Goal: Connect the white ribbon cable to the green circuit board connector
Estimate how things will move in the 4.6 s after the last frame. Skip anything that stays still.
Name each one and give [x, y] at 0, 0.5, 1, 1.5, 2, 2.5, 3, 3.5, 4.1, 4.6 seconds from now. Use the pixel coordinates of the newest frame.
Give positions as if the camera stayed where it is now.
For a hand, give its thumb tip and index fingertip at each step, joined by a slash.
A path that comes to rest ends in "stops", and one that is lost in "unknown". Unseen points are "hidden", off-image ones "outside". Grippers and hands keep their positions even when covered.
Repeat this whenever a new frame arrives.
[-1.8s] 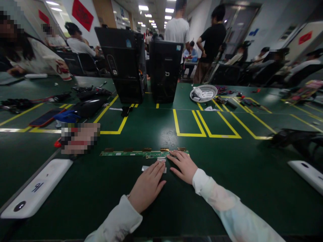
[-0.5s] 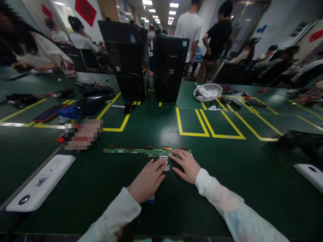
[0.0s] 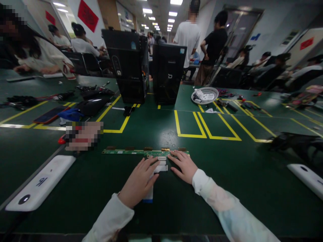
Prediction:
long green circuit board: [146, 152] [146, 152] [152, 156] [217, 168] [258, 177] [257, 162] [257, 149] stops
white ribbon cable with blue end: [152, 179] [150, 180] [159, 183] [221, 195] [251, 194] [245, 168] [241, 147] [240, 147] [213, 144] [149, 167]
left hand: [157, 175]/[160, 163] [125, 178]/[128, 168] [126, 178]/[130, 166] [127, 177]/[130, 165] [126, 178]/[129, 165] [126, 178]/[129, 165] [126, 178]/[129, 165] [126, 177]/[129, 165] [127, 176]/[129, 164] [127, 173]/[129, 164]
right hand: [172, 168]/[168, 156] [166, 176]/[158, 165] [173, 178]/[167, 167] [239, 201]/[230, 187] [277, 220]/[270, 202] unknown

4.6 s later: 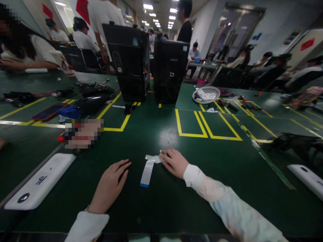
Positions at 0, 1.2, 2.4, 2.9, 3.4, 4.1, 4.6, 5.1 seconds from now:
long green circuit board: [260, 150] [260, 150] [262, 164] [242, 159] [200, 147] [151, 154] stops
white ribbon cable with blue end: [150, 166] [137, 187] stops
right hand: [164, 163]/[160, 157] [221, 137]/[224, 133] [258, 163]/[265, 166] [245, 168]/[245, 163] [208, 156]/[204, 149] [162, 167]/[160, 155] [161, 173]/[159, 157] [178, 167]/[172, 156]

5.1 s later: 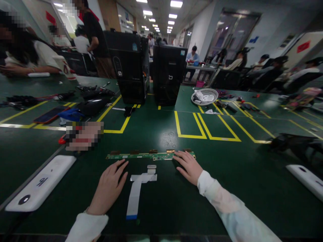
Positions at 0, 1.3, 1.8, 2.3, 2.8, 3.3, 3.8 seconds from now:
white ribbon cable with blue end: [136, 188] [151, 170] [151, 171] [153, 198] [153, 199] [153, 181] [153, 181]
left hand: [126, 174]/[128, 162] [169, 184]/[170, 167] [170, 185]/[170, 167] [167, 184]/[171, 167] [170, 183]/[171, 167] [149, 169]/[153, 158] [132, 176]/[135, 165]

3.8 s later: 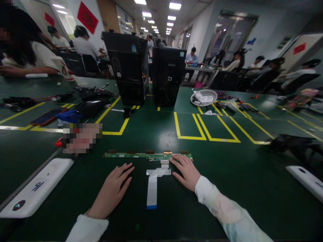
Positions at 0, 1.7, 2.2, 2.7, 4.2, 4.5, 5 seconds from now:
long green circuit board: [148, 157] hidden hidden [252, 149] [256, 151] stops
white ribbon cable with blue end: [152, 184] hidden hidden [237, 147] [160, 165] [138, 192] [136, 198]

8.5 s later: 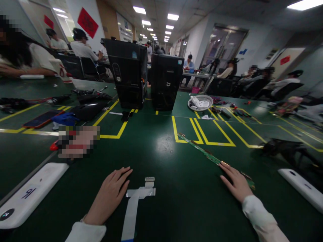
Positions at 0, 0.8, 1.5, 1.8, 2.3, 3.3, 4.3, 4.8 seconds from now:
long green circuit board: [213, 159] [151, 157] [144, 159] stops
white ribbon cable with blue end: [133, 204] [133, 204] [133, 204] [133, 204] [133, 204] [146, 174] [145, 174] [163, 173]
left hand: [128, 182]/[132, 170] [128, 182]/[132, 170] [128, 182]/[133, 170] [127, 182]/[132, 169] [132, 191]/[141, 178] [160, 182]/[166, 171] stops
right hand: [222, 176]/[219, 165] [166, 174]/[164, 161] [172, 170]/[167, 160] stops

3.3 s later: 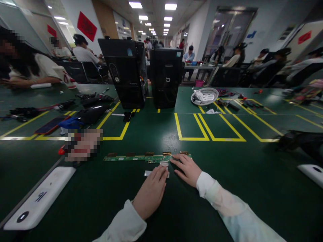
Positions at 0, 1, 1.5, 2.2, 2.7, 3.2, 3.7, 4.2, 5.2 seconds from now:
long green circuit board: [147, 159] [147, 159] [147, 159] [147, 159] [150, 160] [206, 163] [253, 178] [257, 168] [263, 153]
white ribbon cable with blue end: [149, 175] [149, 175] [167, 173] [152, 186] [156, 187] [206, 187] [240, 188] [233, 174] [223, 151]
left hand: [164, 183]/[170, 171] [166, 183]/[169, 170] [165, 182]/[169, 169] [126, 183]/[129, 170] stops
right hand: [176, 170]/[170, 161] [176, 170]/[170, 161] [175, 170]/[170, 161] [172, 174]/[165, 165] [172, 183]/[165, 169] [223, 190]/[217, 176] [263, 206]/[258, 191] unknown

